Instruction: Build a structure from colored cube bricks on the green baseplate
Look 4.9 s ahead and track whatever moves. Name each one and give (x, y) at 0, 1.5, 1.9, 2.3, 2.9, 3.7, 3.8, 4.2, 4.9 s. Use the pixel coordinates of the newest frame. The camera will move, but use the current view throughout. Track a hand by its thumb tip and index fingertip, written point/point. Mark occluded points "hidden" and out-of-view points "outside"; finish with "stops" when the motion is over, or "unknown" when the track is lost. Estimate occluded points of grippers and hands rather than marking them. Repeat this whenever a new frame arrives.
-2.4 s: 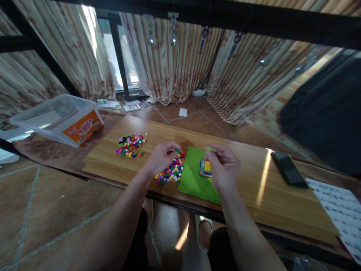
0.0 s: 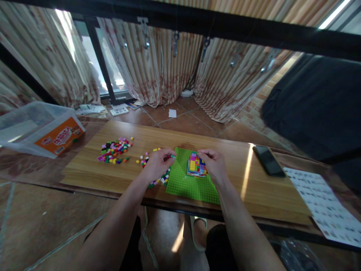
teal green cube brick: (173, 157) (207, 151) (206, 149) (206, 148) (204, 150) (203, 150) (201, 150) (201, 150) (198, 153)
left hand: (175, 160)/(177, 158) (177, 155)/(176, 155) (172, 152)/(172, 152) stops
right hand: (197, 152)/(197, 153) (206, 152)/(206, 150) (206, 151)/(204, 147) (206, 150)/(206, 148) (206, 151)/(204, 150) (204, 152)/(200, 149) (204, 152)/(200, 150) (203, 152)/(199, 151) (201, 154)/(199, 153)

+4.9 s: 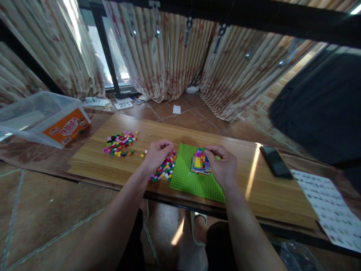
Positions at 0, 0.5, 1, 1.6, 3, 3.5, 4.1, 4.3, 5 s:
green cube brick: hidden hidden hidden hidden hidden (186, 152) (189, 156) (193, 155) (204, 152)
left hand: (176, 146)/(175, 147) (176, 146)/(175, 147) (176, 147)/(175, 148) (175, 146)/(175, 148) (180, 149)/(179, 151) (187, 154)/(190, 146) (190, 157)/(193, 143) (190, 156)/(193, 144) (188, 154)/(188, 147)
right hand: (207, 151)/(205, 149) (205, 152)/(202, 151) (205, 152)/(202, 150) (209, 151)/(207, 151) (205, 151)/(205, 150) (198, 153)/(193, 149) (191, 159)/(187, 157) (199, 156)/(196, 154) (206, 153)/(205, 152)

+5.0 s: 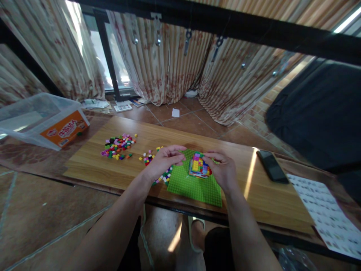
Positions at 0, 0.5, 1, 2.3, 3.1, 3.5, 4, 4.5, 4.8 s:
yellow cube brick: hidden hidden hidden hidden hidden hidden hidden (163, 163) (173, 159)
left hand: (186, 158)/(187, 150) (186, 159)/(187, 151) (187, 160)/(187, 152) (164, 144)/(162, 142) stops
right hand: (204, 156)/(203, 156) (203, 157)/(204, 157) (203, 156)/(203, 157) (162, 181)/(163, 169) (166, 169)/(162, 166) (166, 168)/(161, 166) (164, 169)/(161, 165) (164, 166)/(163, 165) (173, 162)/(175, 157)

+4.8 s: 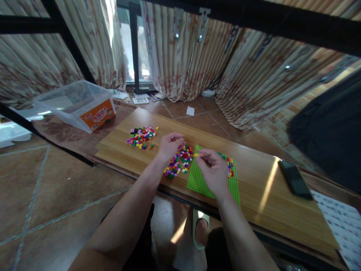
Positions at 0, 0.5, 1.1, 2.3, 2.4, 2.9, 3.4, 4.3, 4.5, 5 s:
yellow cube brick: (196, 155) (250, 147) (239, 153) (228, 156) (228, 156) (228, 156) stops
left hand: (185, 140)/(184, 138) (190, 142)/(188, 140) (192, 142)/(190, 140) (191, 142)/(190, 140) (191, 142)/(190, 140) (190, 142)/(189, 140) (191, 143)/(190, 141) (192, 144)/(190, 142) stops
right hand: (197, 158)/(198, 153) (248, 150)/(244, 146) (238, 154)/(236, 149) (232, 159)/(227, 156) (232, 158)/(227, 157) (230, 158)/(226, 157) (230, 158)/(226, 155) (228, 157)/(226, 153) (228, 157)/(226, 156) (227, 157)/(223, 156)

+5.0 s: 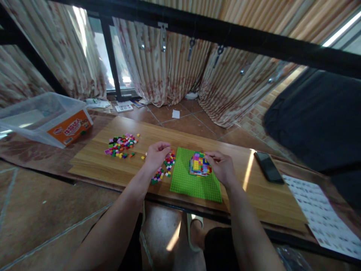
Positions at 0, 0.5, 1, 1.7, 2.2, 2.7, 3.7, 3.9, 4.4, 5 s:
pale pink cube brick: hidden hidden hidden (164, 165) (183, 159) (184, 157) (207, 154) stops
left hand: (174, 148)/(171, 147) (169, 147)/(169, 145) (163, 145)/(163, 142) (165, 145)/(164, 143) (183, 158)/(181, 161) (185, 159)/(184, 158) (178, 147)/(175, 149) (178, 147)/(175, 148) (177, 147)/(174, 148) (180, 149)/(177, 150)
right hand: (206, 156)/(203, 155) (220, 151)/(216, 146) (162, 178)/(158, 178) (166, 168)/(164, 169) (182, 161)/(180, 158) (184, 160)/(182, 157) (209, 154)/(206, 155) (209, 154)/(204, 155) stops

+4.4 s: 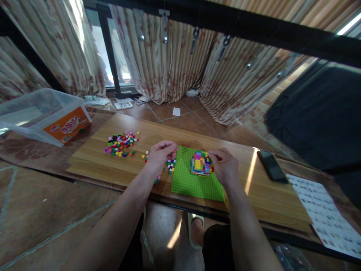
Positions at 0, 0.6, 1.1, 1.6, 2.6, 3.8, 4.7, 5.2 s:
yellow cube brick: hidden hidden hidden (192, 151) (207, 152) (206, 153) (202, 151) (202, 152)
left hand: (179, 145)/(176, 147) (182, 147)/(179, 149) (191, 152)/(185, 152) (194, 152)/(191, 149) (199, 153)/(197, 150) (195, 156)/(193, 153) stops
right hand: (210, 153)/(206, 155) (209, 153)/(205, 155) (205, 151)/(200, 157) (215, 150)/(210, 147) (210, 154)/(205, 153) (209, 151)/(206, 150) (204, 151)/(200, 153) (204, 152)/(199, 154)

